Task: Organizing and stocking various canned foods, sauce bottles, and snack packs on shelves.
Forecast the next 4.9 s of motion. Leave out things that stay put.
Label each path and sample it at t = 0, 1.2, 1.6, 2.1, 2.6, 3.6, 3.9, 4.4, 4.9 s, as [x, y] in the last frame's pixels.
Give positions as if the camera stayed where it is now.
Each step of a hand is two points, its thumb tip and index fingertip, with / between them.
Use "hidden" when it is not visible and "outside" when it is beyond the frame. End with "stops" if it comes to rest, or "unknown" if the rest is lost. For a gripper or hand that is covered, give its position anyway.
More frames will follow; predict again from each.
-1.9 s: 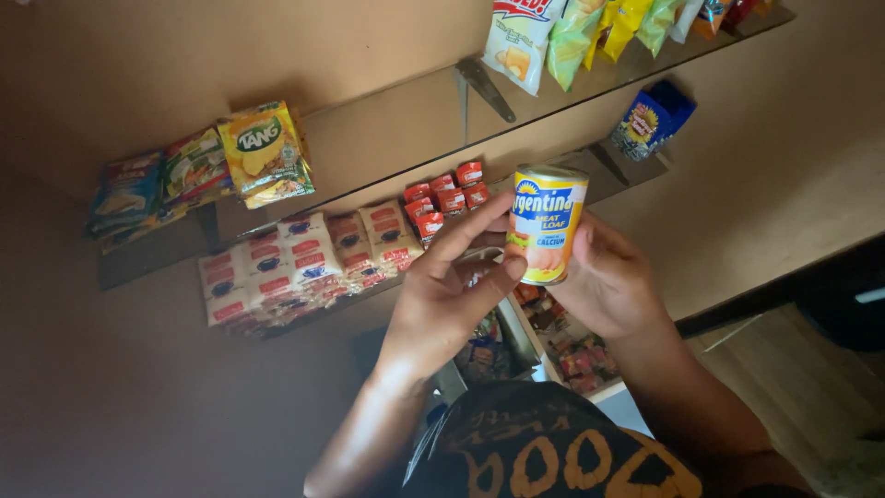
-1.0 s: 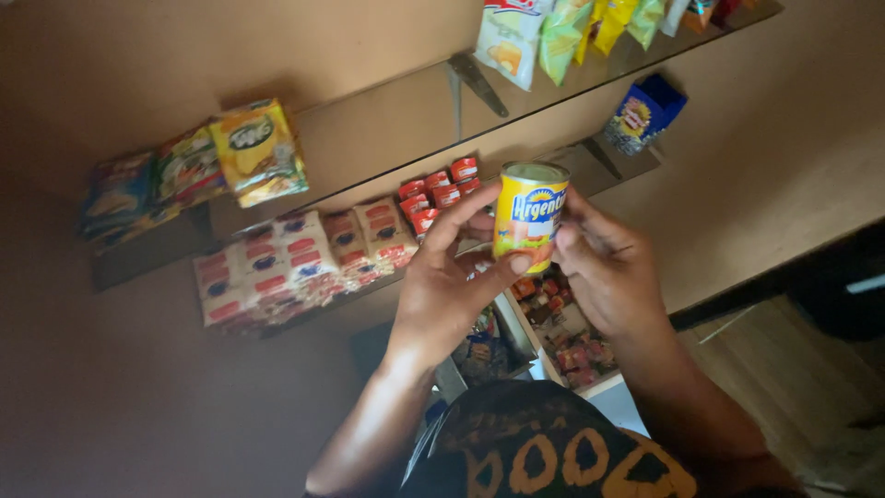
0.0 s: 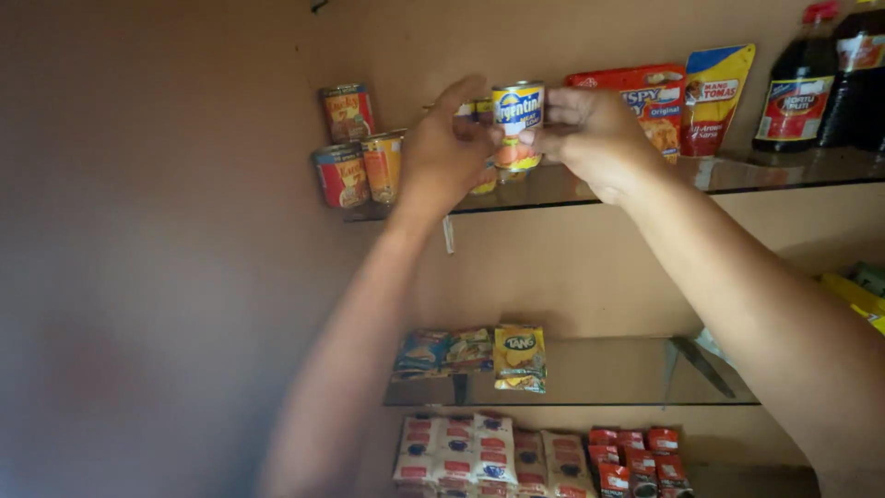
yellow Argentina meat loaf can: [517, 127] [514, 161] stops
left hand: [497, 138]/[481, 80] [478, 147]/[464, 130] [475, 142]/[461, 130] [481, 136]/[456, 128] [490, 141]/[458, 127] [473, 122]/[454, 130] [477, 126]/[454, 131] [474, 127]/[455, 127] [476, 116]/[468, 114]
right hand: [524, 138]/[523, 103] [520, 169]/[516, 147] [514, 171]/[511, 147] [515, 164]/[521, 136] [515, 162]/[515, 141] [520, 160]/[515, 144] [519, 164]/[515, 147] [521, 165]/[513, 153] [551, 168]/[560, 140]

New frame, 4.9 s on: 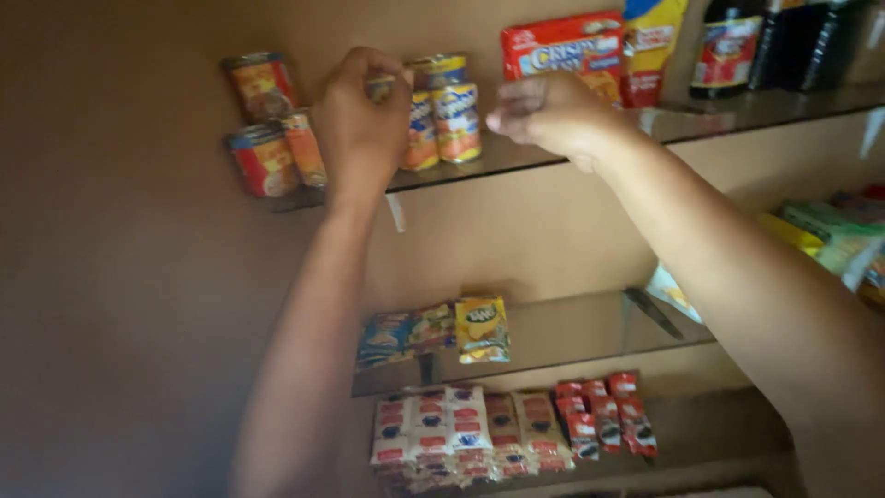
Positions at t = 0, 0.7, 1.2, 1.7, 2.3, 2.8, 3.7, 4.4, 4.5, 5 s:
yellow Argentina meat loaf can: hidden hidden outside outside outside outside [785, 479] [692, 439] [707, 441] [776, 457]
left hand: [404, 76]/[395, 74] [716, 380]/[717, 374] outside outside outside outside [778, 477]/[759, 423] [688, 483]/[672, 402] [705, 488]/[687, 406] outside/[754, 414]
right hand: [495, 129]/[501, 97] [758, 399]/[738, 386] outside outside outside outside outside/[811, 471] [713, 482]/[709, 432] [723, 483]/[714, 427] [791, 495]/[792, 440]

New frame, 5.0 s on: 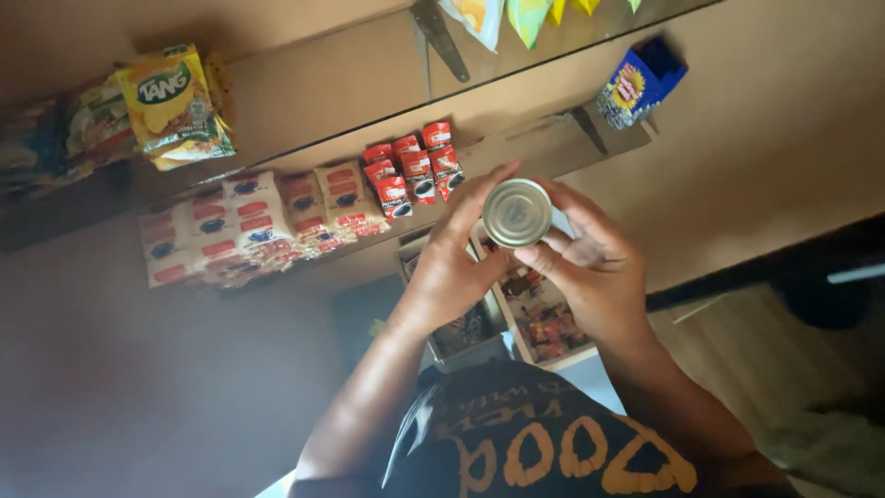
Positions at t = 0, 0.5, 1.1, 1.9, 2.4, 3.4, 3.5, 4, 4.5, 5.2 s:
yellow Argentina meat loaf can: [517, 214] [500, 234] [421, 234] [399, 240] [406, 251] [434, 257] [421, 265] [426, 252] [422, 241] [429, 229]
left hand: [518, 254]/[509, 166] [502, 267]/[459, 181] [429, 269]/[383, 168] [420, 294]/[365, 179] [391, 286]/[363, 189] [368, 257]/[367, 223] [397, 288]/[357, 200] [417, 287]/[386, 196] [411, 268]/[391, 195] [419, 255]/[401, 178]
right hand: [527, 246]/[542, 188] [535, 234]/[529, 202] [455, 255]/[459, 205] [433, 268]/[441, 203] [466, 263]/[437, 225] [497, 240]/[420, 235] [493, 236]/[418, 239] [490, 222]/[418, 214] [481, 213]/[412, 203] [486, 212]/[423, 195]

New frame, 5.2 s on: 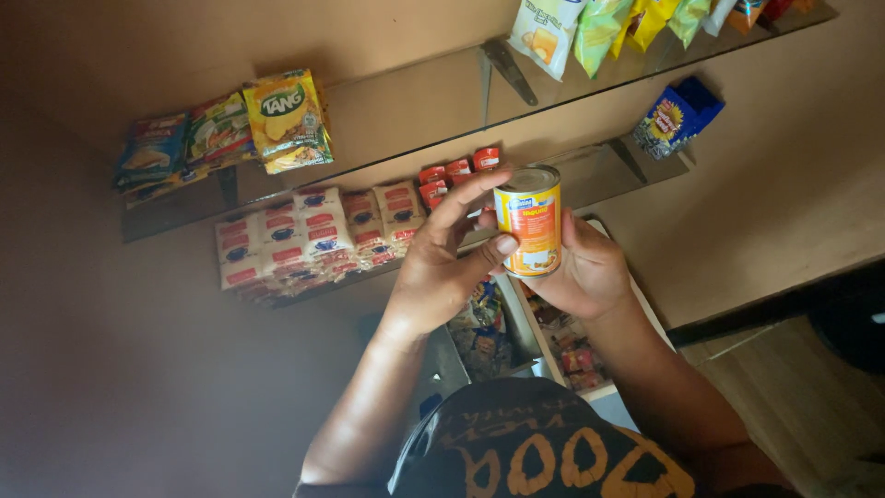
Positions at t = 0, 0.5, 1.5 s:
yellow Argentina meat loaf can: [528, 221] [529, 205] [501, 223]
left hand: [516, 245]/[505, 177] [505, 238]/[485, 176] [470, 209]/[477, 169]
right hand: [572, 212]/[510, 197] [530, 240]/[546, 183] [533, 234]/[538, 195]

